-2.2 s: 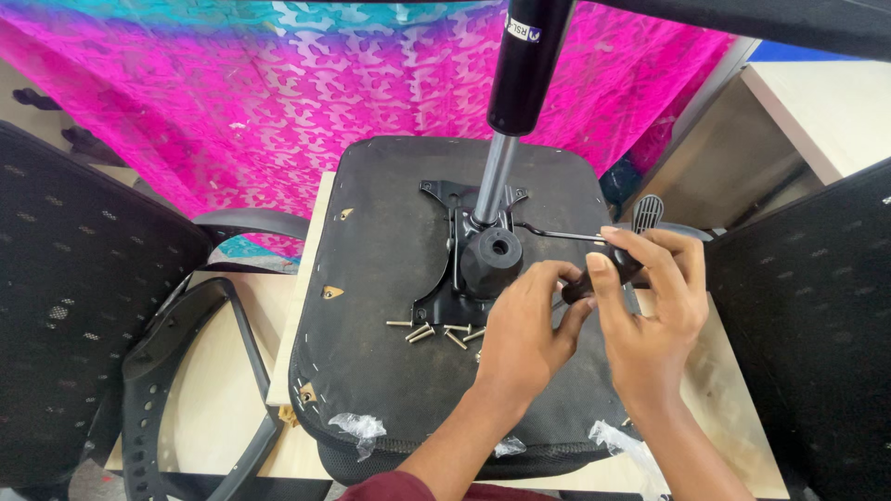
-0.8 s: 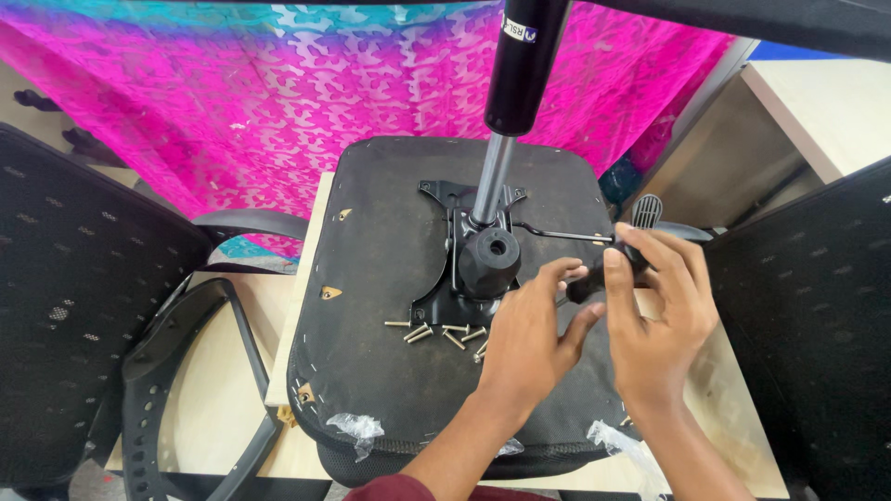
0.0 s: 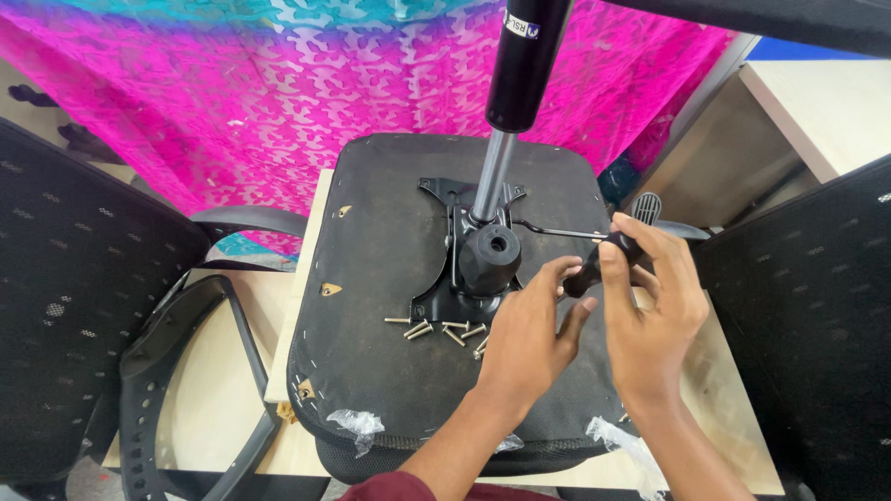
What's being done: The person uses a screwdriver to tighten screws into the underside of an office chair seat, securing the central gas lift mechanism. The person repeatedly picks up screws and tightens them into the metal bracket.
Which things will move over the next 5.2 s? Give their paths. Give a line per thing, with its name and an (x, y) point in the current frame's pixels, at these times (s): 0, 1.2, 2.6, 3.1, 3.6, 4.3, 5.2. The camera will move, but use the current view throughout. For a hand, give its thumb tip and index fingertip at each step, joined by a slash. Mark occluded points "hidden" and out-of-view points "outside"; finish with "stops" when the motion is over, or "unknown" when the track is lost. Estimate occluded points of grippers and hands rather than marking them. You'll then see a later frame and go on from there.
right hand: (609, 244)/(619, 216) (617, 260)/(622, 228) (605, 247)/(621, 218) (603, 249)/(616, 224) (617, 253)/(624, 232) (604, 251)/(614, 231) (598, 244)/(621, 229)

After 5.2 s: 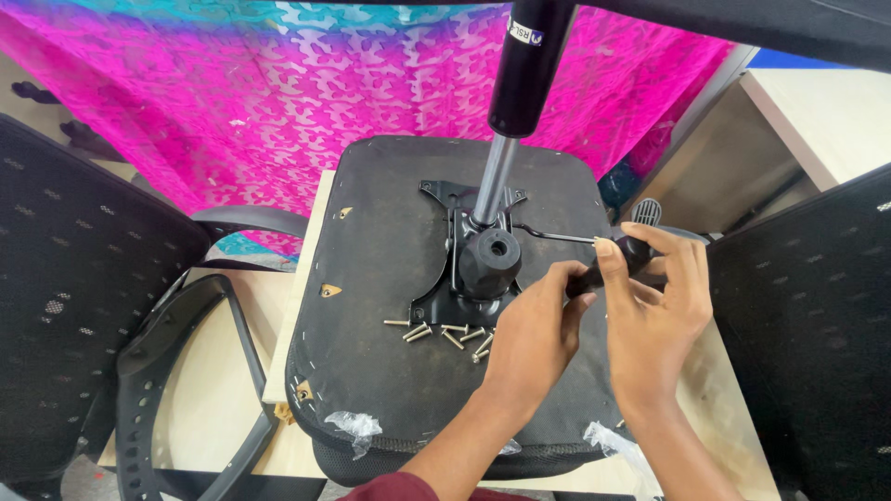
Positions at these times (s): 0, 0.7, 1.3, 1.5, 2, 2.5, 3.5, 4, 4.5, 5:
black-handled screwdriver: (590, 278) (585, 278) (597, 291) (598, 286) (575, 259) (548, 232) (460, 251) (457, 252) (455, 245) (447, 250)
silver screw: (397, 321) (397, 321) (395, 321) (394, 321) (406, 321) (413, 306) (421, 308) stops
left hand: (589, 295)/(575, 270) (591, 315)/(573, 268) (465, 307)/(467, 298) (402, 321)/(407, 308) (405, 328)/(407, 315) (409, 307)/(418, 290) (425, 309)/(416, 297) stops
right hand: (600, 248)/(623, 234) (598, 247)/(629, 228) (596, 248)/(622, 269) (599, 235)/(623, 254) (618, 207)/(630, 219) (590, 186)/(591, 197) (450, 210)/(473, 208) (439, 210)/(466, 207) (432, 199)/(479, 191) (418, 212)/(463, 176)

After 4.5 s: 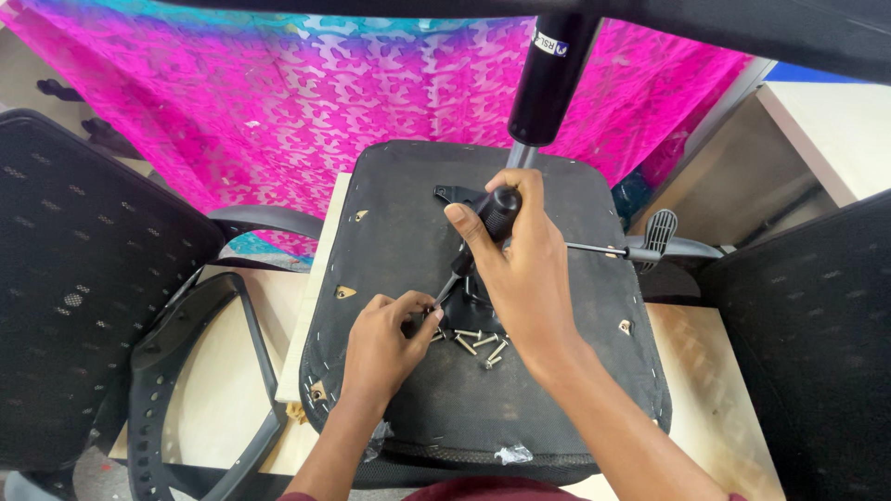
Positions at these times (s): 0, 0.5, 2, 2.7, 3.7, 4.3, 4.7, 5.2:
black-handled screwdriver: (469, 252) (462, 257) (439, 256) stops
right hand: (448, 206)/(494, 198) (433, 219)/(479, 184) (438, 238)/(423, 200) (418, 242)/(423, 202) (451, 228)/(436, 190) (432, 245)/(432, 196) (419, 245)/(418, 194) (411, 237)/(413, 193)

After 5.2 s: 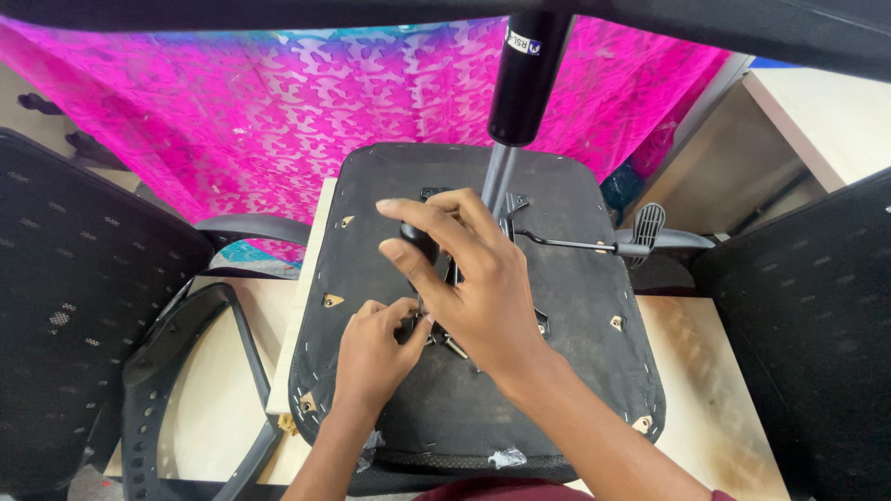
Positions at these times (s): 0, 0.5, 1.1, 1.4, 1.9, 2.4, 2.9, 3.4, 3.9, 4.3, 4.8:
left hand: (430, 322)/(418, 308) (430, 324)/(422, 307) (431, 326)/(421, 312) (432, 327)/(420, 314) (431, 327)/(421, 310) (430, 326)/(421, 310) (428, 326)/(418, 312) (435, 332)/(421, 307) (444, 298)/(413, 273) (433, 292)/(405, 273) (426, 284)/(406, 257)
right hand: (386, 249)/(386, 204) (407, 245)/(397, 198) (389, 253)/(393, 215) (393, 244)/(392, 206) (404, 243)/(402, 205) (413, 246)/(400, 200) (395, 246)/(396, 206) (396, 242)/(395, 207) (404, 243)/(397, 206) (391, 255)/(395, 207) (413, 242)/(399, 201)

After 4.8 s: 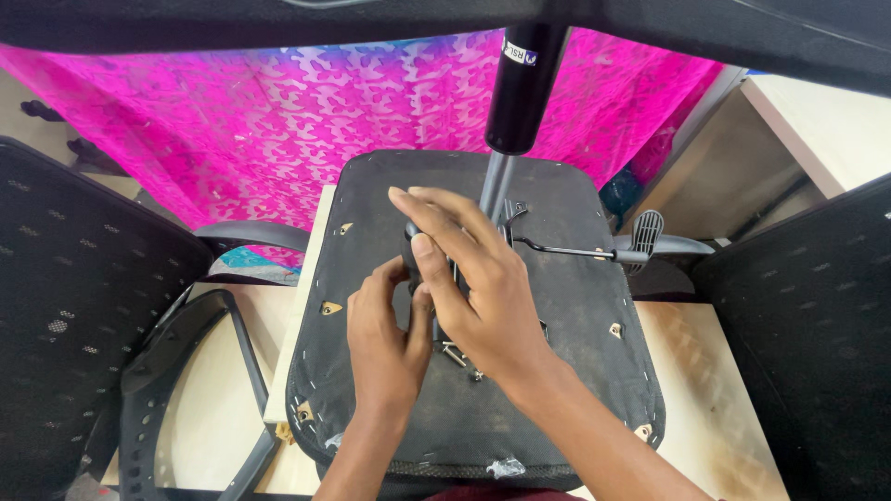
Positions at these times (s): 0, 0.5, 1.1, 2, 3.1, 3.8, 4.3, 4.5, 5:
left hand: (428, 287)/(408, 261) (426, 286)/(406, 254) (425, 295)/(408, 264) (425, 294)/(391, 256) (424, 295)/(385, 250) (420, 288)/(405, 259) (433, 300)/(399, 259) stops
right hand: (416, 247)/(402, 205) (398, 255)/(392, 207) (400, 251)/(394, 205) (391, 263)/(385, 212) (402, 264)/(393, 216) (417, 257)/(403, 216) (402, 259)/(395, 221) (409, 261)/(394, 218) (403, 262)/(392, 214)

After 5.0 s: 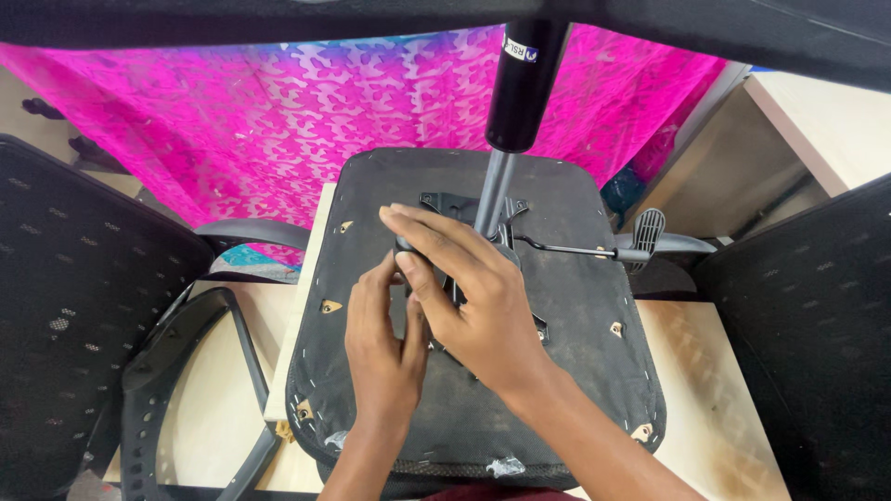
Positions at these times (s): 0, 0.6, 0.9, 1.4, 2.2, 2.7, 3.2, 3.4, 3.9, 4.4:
left hand: (421, 297)/(395, 257) (421, 297)/(395, 255) (423, 298)/(390, 263) (426, 302)/(384, 255) (428, 305)/(400, 279) (426, 300)/(407, 266) (427, 298)/(408, 265) (428, 303)/(400, 275) (426, 297)/(400, 255) (421, 301)/(391, 259)
right hand: (399, 263)/(387, 215) (409, 264)/(387, 220) (386, 268)/(375, 220) (397, 265)/(383, 221) (386, 274)/(384, 231) (400, 262)/(389, 224) (413, 262)/(401, 218) (394, 270)/(396, 231) (414, 263)/(397, 225) (396, 272)/(389, 235)

